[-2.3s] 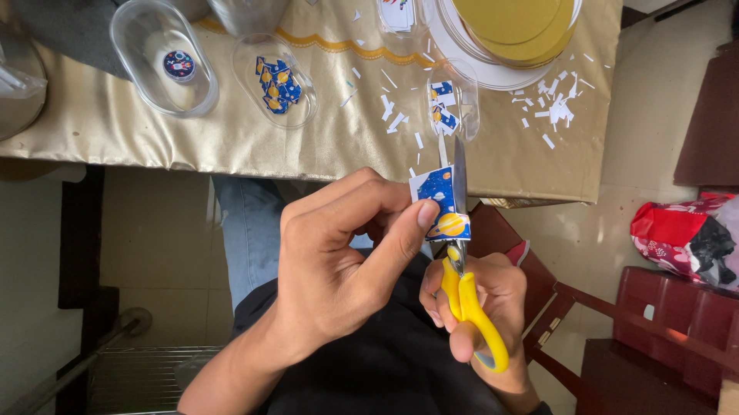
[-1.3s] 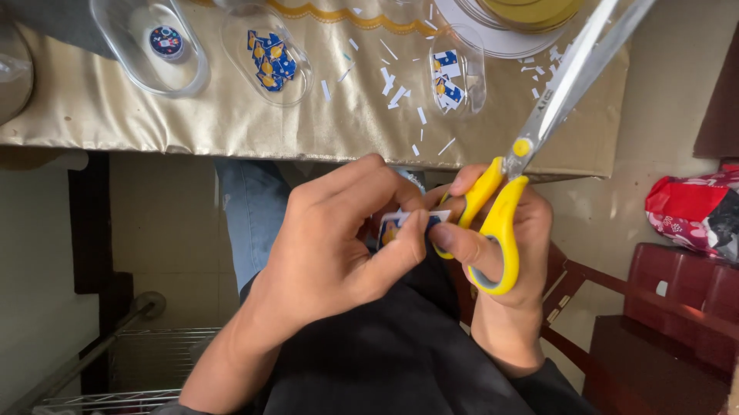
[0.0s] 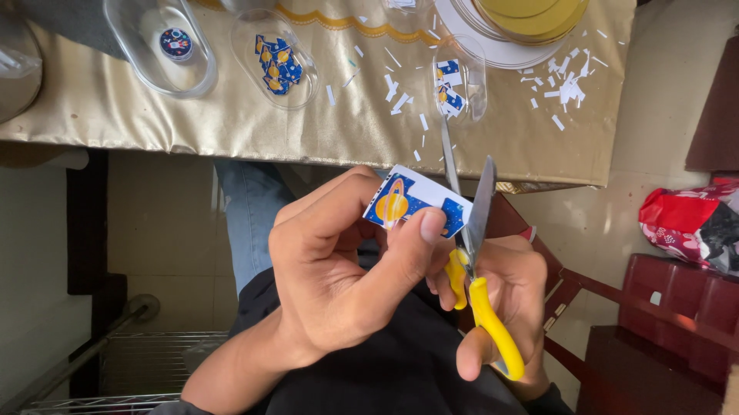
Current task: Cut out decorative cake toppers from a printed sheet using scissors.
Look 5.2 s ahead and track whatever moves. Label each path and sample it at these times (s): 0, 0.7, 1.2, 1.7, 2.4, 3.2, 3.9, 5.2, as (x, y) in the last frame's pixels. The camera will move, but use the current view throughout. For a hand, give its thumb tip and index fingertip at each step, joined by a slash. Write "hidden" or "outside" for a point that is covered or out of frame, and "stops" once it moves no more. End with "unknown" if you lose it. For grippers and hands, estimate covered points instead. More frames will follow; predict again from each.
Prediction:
yellow-handled scissors: (469, 263) (472, 267) (477, 266) (478, 235) (540, 173) (456, 264) (468, 265) (449, 252)
blue space-print number one topper: (417, 204) (420, 203) (428, 211) (417, 199) (428, 204) (426, 195) (437, 200) (420, 191)
left hand: (433, 221)/(419, 242) (432, 224)/(414, 236) (440, 226)/(429, 237) (434, 214)/(408, 228) (425, 236)/(399, 239) (419, 220)/(403, 230) (436, 230)/(415, 246) (421, 222)/(395, 248)
right hand: (480, 378)/(432, 264) (489, 382)/(442, 282) (499, 382)/(440, 284) (483, 333)/(444, 265) (465, 255)/(470, 205) (473, 380)/(452, 293) (501, 373)/(460, 295) (462, 363)/(425, 282)

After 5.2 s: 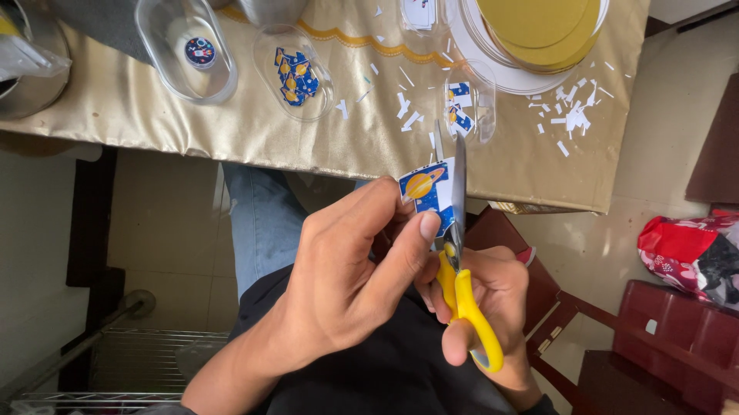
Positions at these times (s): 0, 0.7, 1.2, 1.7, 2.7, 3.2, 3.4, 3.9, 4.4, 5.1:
yellow-handled scissors: (454, 256) (471, 219) (499, 163) (517, 102) (581, 118) (490, 221) (490, 213) (492, 214) (484, 219) (477, 222)
blue space-print number one topper: (430, 194) (415, 190) (440, 219) (462, 160) (475, 158) (503, 125) (520, 137) (516, 137) (508, 155) (503, 156)
left hand: (430, 223)/(404, 247) (417, 218)/(395, 228) unknown
right hand: (464, 360)/(429, 286) (451, 296)/(437, 253) (442, 216)/(454, 193) (471, 156)/(479, 138) (493, 169)/(511, 143) (512, 305)/(463, 236) (509, 303)/(457, 234) (509, 304)/(454, 235) (509, 308)/(459, 238) (497, 311)/(453, 243)

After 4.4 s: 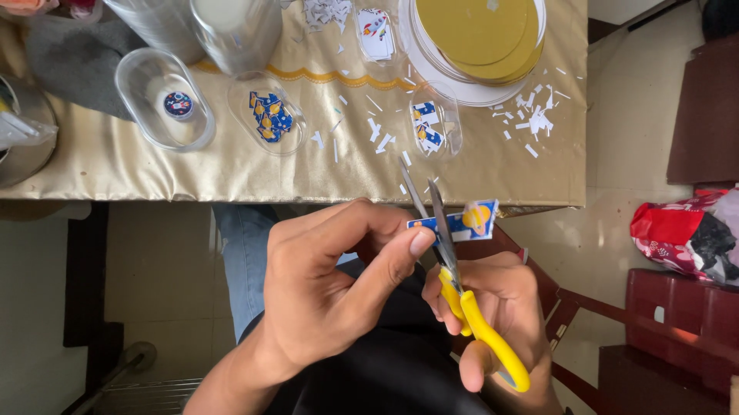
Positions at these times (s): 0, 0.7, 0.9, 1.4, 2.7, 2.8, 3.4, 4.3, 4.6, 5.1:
yellow-handled scissors: (451, 278) (445, 281) (448, 281) (454, 276) (458, 272) (453, 268) (454, 265) (454, 267) (467, 265) (470, 272)
blue space-print number one topper: (456, 224) (450, 228) (454, 229) (464, 221) (433, 218) (426, 218) (435, 224) (441, 224) (469, 231) (494, 238)
left hand: (420, 233)/(408, 232) (418, 244)/(406, 246) (420, 243)/(409, 243) (420, 230)/(411, 229) (430, 248)/(420, 260) (422, 232)/(407, 220) (424, 208)/(415, 208) (429, 212)/(420, 209) (445, 219)/(438, 222) (445, 234)/(437, 243)
right hand: (485, 386)/(433, 294) (474, 389)/(427, 301) (479, 387)/(428, 300) (497, 384)/(435, 307) (496, 378)/(437, 306) (491, 376)/(428, 296) (488, 362)/(425, 286) (476, 368)/(424, 288) (492, 370)/(441, 277) (499, 373)/(443, 299)

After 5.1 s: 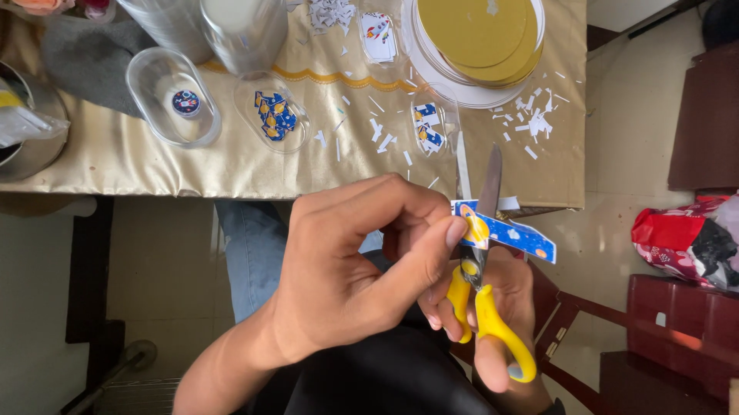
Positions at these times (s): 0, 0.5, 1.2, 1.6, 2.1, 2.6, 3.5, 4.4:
yellow-handled scissors: (475, 271) (476, 283) (485, 288) (477, 273) (511, 182) (456, 168) (440, 180) (391, 257)
blue space-print number one topper: (500, 232) (506, 243) (515, 257) (505, 239) (429, 211) (397, 221) (393, 252) (334, 218)
left hand: (452, 227)/(444, 237) (450, 236)/(443, 252) (462, 251)/(456, 258) (458, 241)/(454, 248) (404, 222)/(395, 228) (377, 227)/(381, 228) (391, 248)/(393, 237) (343, 212)/(341, 211)
right hand: (502, 369)/(447, 298) (511, 372)/(449, 299) (515, 382)/(460, 273) (492, 364)/(447, 298) (439, 240)/(457, 191) (412, 227)/(420, 195) (407, 237)/(414, 208) (412, 326)/(383, 276)

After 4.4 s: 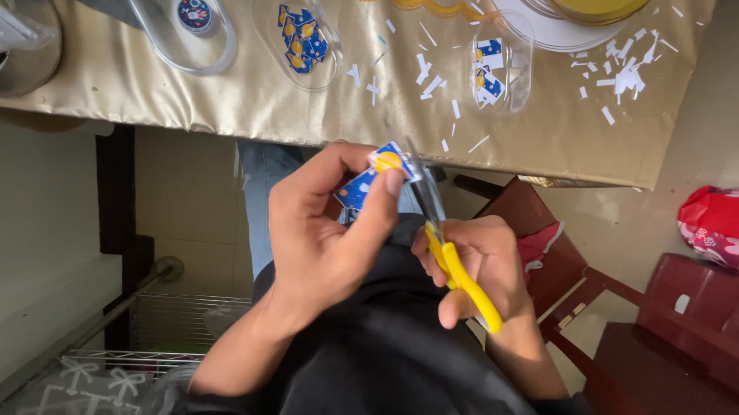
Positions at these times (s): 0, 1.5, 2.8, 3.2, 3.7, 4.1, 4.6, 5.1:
yellow-handled scissors: (436, 233) (473, 243) (574, 185) (608, 173) (640, 217) (618, 198) (636, 139) (707, 173)
blue space-print number one topper: (374, 179) (415, 200) (295, 35) hidden hidden hidden hidden hidden
blue space-print number one topper: hidden hidden hidden hidden hidden (480, 67) (509, 161) (494, 207)
left hand: (389, 176)/(386, 174) (437, 203)/(430, 189) (273, 13)/outside (430, 56)/(434, 45) (447, 88)/(458, 67) (485, 81)/(470, 70) (518, 164)/(515, 150) (529, 223)/(518, 210)
right hand: (455, 323)/(421, 249) (476, 344)/(455, 266) (542, 241)/(527, 216) (558, 192)/(562, 190) (590, 223)/(595, 223) (569, 216)/(578, 206) (524, 199)/(552, 170) (551, 231)/(581, 187)

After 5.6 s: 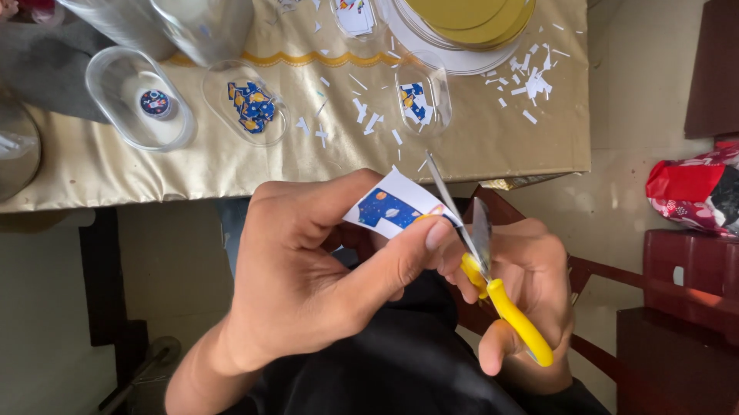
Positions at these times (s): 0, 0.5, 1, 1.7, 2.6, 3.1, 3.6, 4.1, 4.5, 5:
yellow-handled scissors: (479, 264) (476, 267) (476, 261) (485, 265) (478, 266) (492, 269) (484, 239) (486, 151) (508, 151) (425, 259)
blue space-print number one topper: (398, 209) (408, 224) (424, 198) (437, 200) (432, 202) (447, 214) (418, 191) (393, 231) (397, 203) (393, 181)
left hand: (433, 228)/(433, 235) (444, 244)/(437, 252) (431, 225)/(405, 260) (440, 230)/(413, 269) (435, 228)/(409, 266) (453, 241)/(440, 268) (437, 222)/(438, 237) (385, 257)/(380, 251) (381, 214)/(376, 217) (380, 197)/(370, 203)
right hand: (510, 379)/(448, 262) (500, 379)/(447, 272) (503, 372)/(455, 273) (511, 364)/(461, 279) (492, 384)/(445, 275) (488, 344)/(452, 267) (498, 362)/(451, 269) (415, 232)/(433, 189) (427, 228)/(443, 186) (444, 357)/(410, 273)

